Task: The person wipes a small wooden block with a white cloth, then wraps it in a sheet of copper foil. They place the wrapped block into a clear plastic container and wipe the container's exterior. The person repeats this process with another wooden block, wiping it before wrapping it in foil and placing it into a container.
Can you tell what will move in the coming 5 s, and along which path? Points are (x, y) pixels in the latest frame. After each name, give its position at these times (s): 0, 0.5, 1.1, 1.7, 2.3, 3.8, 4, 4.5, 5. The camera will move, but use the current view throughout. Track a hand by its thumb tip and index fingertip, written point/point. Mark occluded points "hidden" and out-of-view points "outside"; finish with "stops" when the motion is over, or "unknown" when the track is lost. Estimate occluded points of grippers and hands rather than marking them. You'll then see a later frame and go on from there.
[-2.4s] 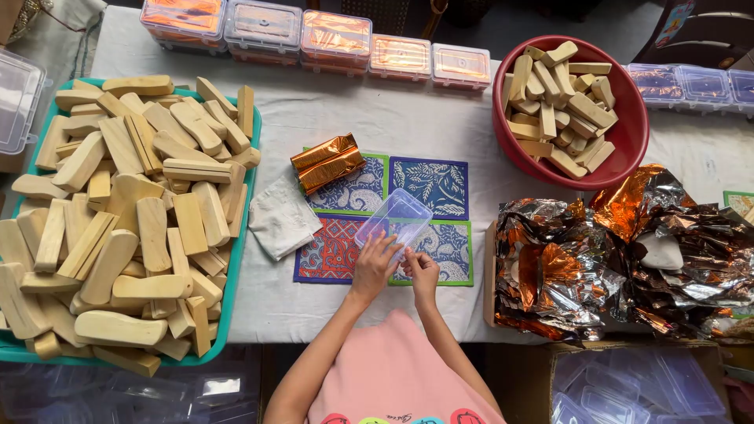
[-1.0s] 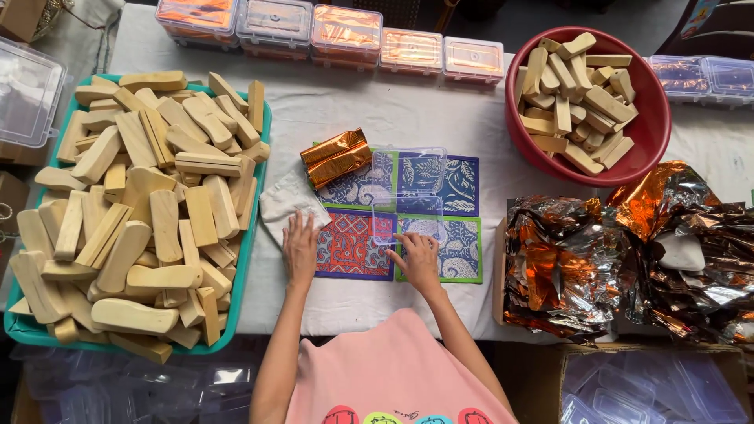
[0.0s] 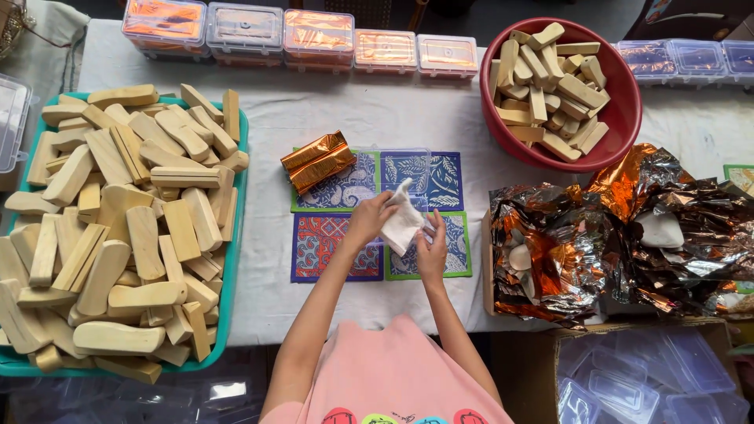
clear plastic container with hinged lid: (408, 198) (395, 199) (399, 190) (393, 188) (394, 187) (394, 192) stops
white cloth: (402, 220) (387, 213) (376, 207) (379, 215) (377, 204) (405, 207) (408, 211) (375, 220) (375, 209)
left hand: (396, 209)/(393, 198) (386, 244)/(357, 205) (378, 236)/(358, 208) (375, 234)/(365, 215) stops
right hand: (416, 231)/(432, 209) (378, 223)/(374, 208) (383, 212)/(377, 198) (390, 227)/(381, 228) (371, 215)/(364, 196) (410, 211)/(414, 203) (415, 208)/(417, 206) (381, 221)/(378, 220) (378, 210)/(375, 197)

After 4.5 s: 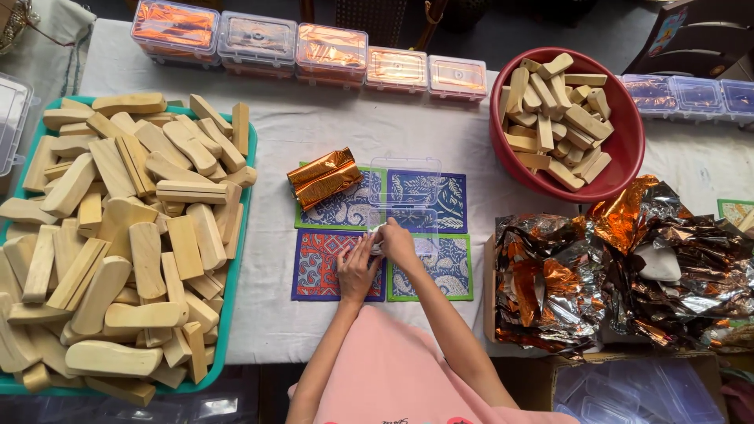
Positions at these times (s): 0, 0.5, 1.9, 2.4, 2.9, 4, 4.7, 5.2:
white cloth: (377, 239) (378, 229) (362, 227) (258, 269) (266, 271) stops
copper foil-wrapped block: (329, 187) (329, 187) (329, 187) (329, 187) (334, 179) (401, 221) (401, 229) (396, 241)
left hand: (379, 256)/(371, 233) (377, 256)/(368, 233) (351, 231)/(351, 222) (295, 266)/(292, 254) (332, 197)/(325, 176) (402, 230)/(397, 217) (390, 226)/(375, 204) (385, 243)/(374, 231)
right hand: (383, 241)/(380, 240) (382, 231)/(379, 217) (385, 221)/(380, 210) (390, 257)/(380, 249) (381, 261)/(380, 243) (418, 225)/(408, 222) (420, 228)/(417, 223) (411, 235)/(412, 229)

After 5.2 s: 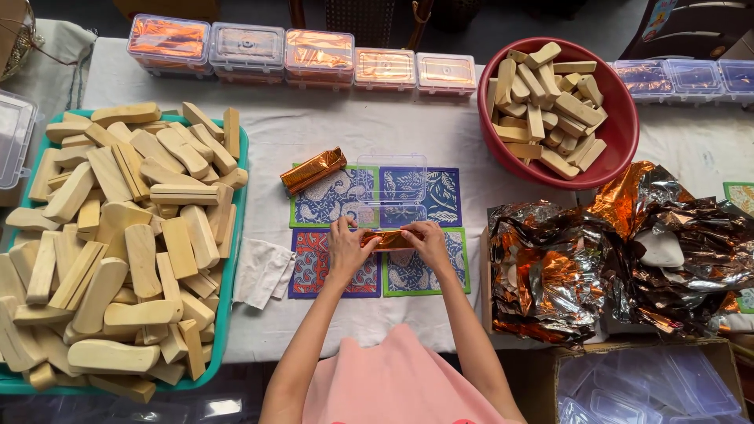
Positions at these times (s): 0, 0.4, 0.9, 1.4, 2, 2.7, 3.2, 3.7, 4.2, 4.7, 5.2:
clear plastic container with hinged lid: (390, 214) (390, 214) (390, 214) (390, 214) (388, 197) (388, 205) stops
copper foil-wrapped block: (313, 170) (313, 170) (313, 170) (313, 170) (321, 165) (384, 198) (402, 211) (394, 219) stops
left hand: (378, 241)/(367, 231) (391, 252)/(389, 232) (392, 252)/(388, 232) (387, 236)/(382, 222) (318, 180)/(309, 158) (386, 207)/(379, 193) (401, 225)/(403, 208) (393, 226)/(391, 210) (384, 219)/(369, 205) (382, 228)/(381, 207) (377, 223)/(374, 210)
right hand: (403, 232)/(403, 227) (401, 233)/(403, 228) (425, 232)/(418, 216) (396, 241)/(391, 227) (395, 238)/(391, 225) (400, 232)/(403, 209) (430, 214)/(404, 208) (414, 230)/(410, 218) (404, 236)/(406, 216) (408, 224)/(405, 208) (403, 214)/(401, 209)

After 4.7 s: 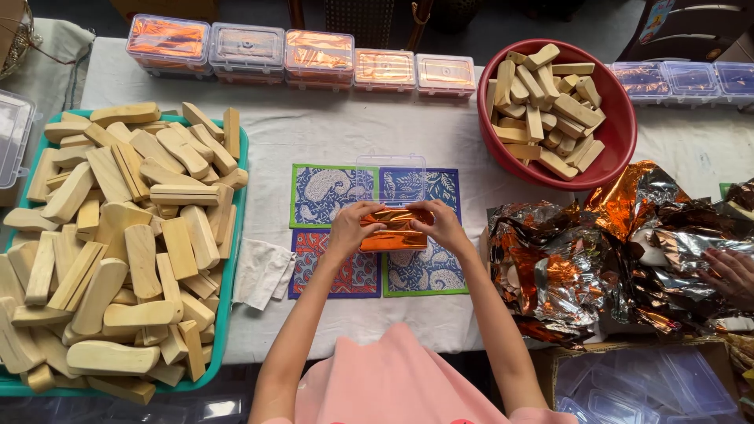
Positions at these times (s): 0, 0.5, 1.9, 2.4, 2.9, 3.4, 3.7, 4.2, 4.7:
clear plastic container with hinged lid: (392, 208) (392, 208) (393, 226) (390, 224) (389, 225) stops
left hand: (385, 226)/(384, 205) (379, 222)/(376, 209) (361, 206)/(365, 207) (337, 227)/(332, 216) (379, 250)/(354, 217) (370, 242)/(360, 222) (376, 253)/(372, 229) (372, 254)/(374, 232) (364, 252)/(368, 230)
right hand: (411, 223)/(408, 206) (405, 213)/(403, 207) (440, 196)/(424, 201) (423, 210)/(425, 196) (422, 222)/(429, 198) (416, 230)/(426, 205) (407, 248)/(410, 220) (414, 250)/(410, 224) (406, 250)/(405, 224)

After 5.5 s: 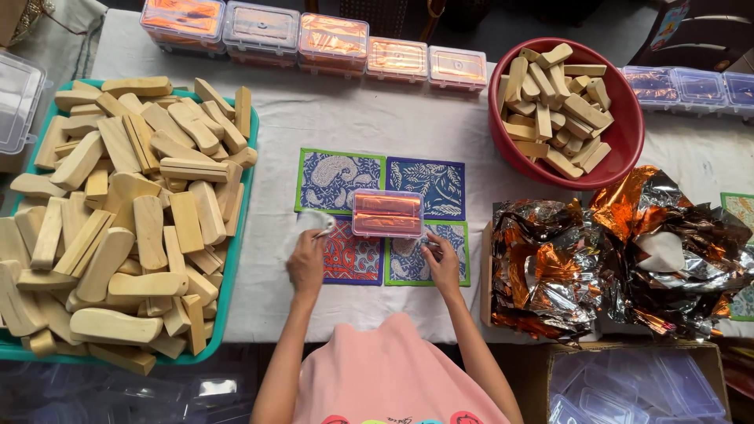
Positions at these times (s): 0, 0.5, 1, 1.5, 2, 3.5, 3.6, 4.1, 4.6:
white cloth: (311, 228) (396, 212) (372, 207) (374, 202) (406, 207) (371, 203) (393, 205) (406, 203) (412, 203)
copper foil-wrapped block: (388, 206) (388, 206) (388, 206) (388, 206) (388, 206) hidden (343, 196) (357, 197) (363, 201)
left hand: (322, 237)/(317, 234) (381, 217)/(373, 209) (355, 229)/(349, 215) (355, 232)/(351, 220) (356, 230)/(350, 211) (363, 236)/(353, 213) (363, 235)/(354, 213) (375, 237)/(352, 215) (377, 244)/(362, 216)
right hand: (423, 247)/(428, 232) (432, 245)/(435, 235) (363, 218)/(369, 189) (363, 207)/(383, 183) (397, 210)/(418, 189) (372, 202)/(374, 187) (396, 204)/(398, 193) (411, 197)/(415, 186) (408, 214)/(412, 194)

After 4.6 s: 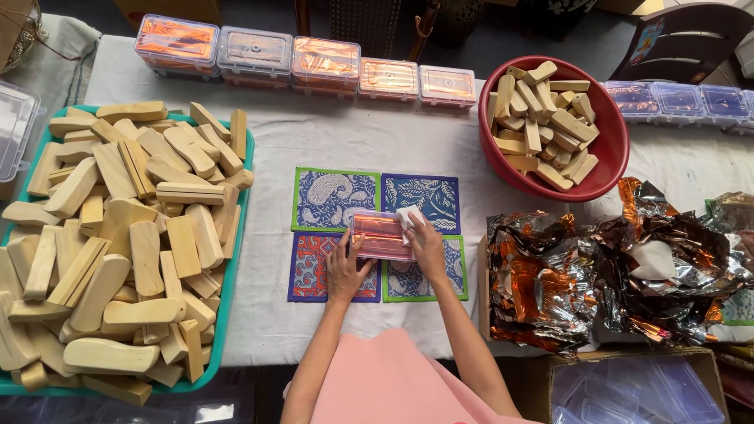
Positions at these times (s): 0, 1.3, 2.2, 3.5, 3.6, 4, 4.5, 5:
clear plastic container with hinged lid: (382, 236) (380, 238) (383, 233) (391, 218) (395, 199) (413, 115) (395, 74) (395, 73)
white cloth: (410, 220) (402, 235) (273, 246) (267, 258) stops
copper foil-wrapped block: (381, 246) (377, 249) (381, 244) (391, 227) (395, 209) (412, 125) (395, 84) (396, 81)
copper foil-wrapped block: (379, 226) (376, 228) (383, 224) (390, 208) (395, 190) (416, 108) (395, 68) (395, 67)
left hand: (375, 262)/(360, 234) (373, 266)/(343, 236) (289, 266)/(273, 250) (364, 247)/(352, 228) (361, 243)/(349, 222) stops
right hand: (406, 231)/(410, 212) (405, 251)/(402, 238) (390, 261)/(405, 237) (417, 230)/(424, 221) (423, 212)/(426, 204) (436, 129)/(439, 128) (417, 86)/(425, 82) (417, 81)/(423, 82)

